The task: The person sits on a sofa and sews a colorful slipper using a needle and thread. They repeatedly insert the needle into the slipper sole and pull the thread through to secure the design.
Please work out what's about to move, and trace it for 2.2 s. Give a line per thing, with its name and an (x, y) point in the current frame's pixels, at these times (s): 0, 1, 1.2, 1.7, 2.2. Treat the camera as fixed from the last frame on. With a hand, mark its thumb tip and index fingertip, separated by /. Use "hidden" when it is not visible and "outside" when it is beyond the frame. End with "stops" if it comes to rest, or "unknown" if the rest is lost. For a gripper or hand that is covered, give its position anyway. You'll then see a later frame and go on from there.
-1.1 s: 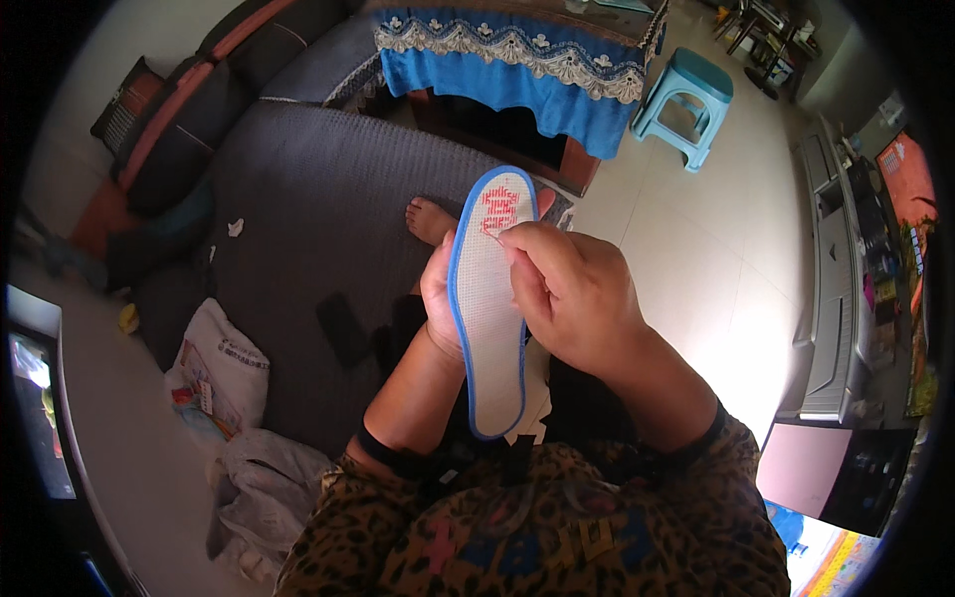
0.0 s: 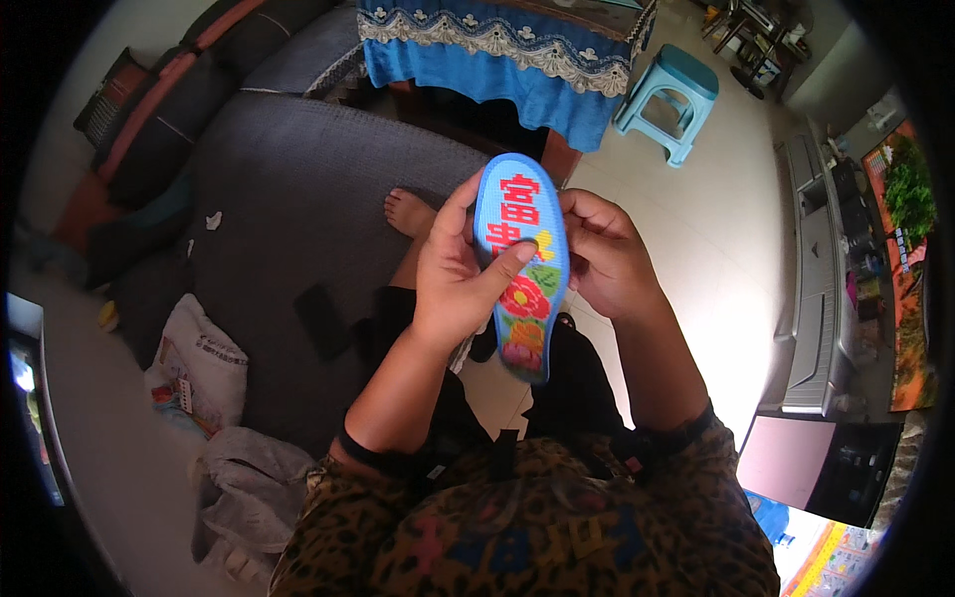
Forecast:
blue embroidered slipper insole: (521, 264) (524, 277) (525, 285) (524, 287) (481, 271)
left hand: (533, 251)/(492, 171) (537, 263)/(501, 183) (537, 259)/(511, 192) (548, 246)/(536, 193) (489, 211)/(487, 203)
right hand: (550, 223)/(532, 217) (555, 234)/(537, 219) (552, 240)/(534, 215) (582, 234)/(571, 214) (548, 350)/(553, 342)

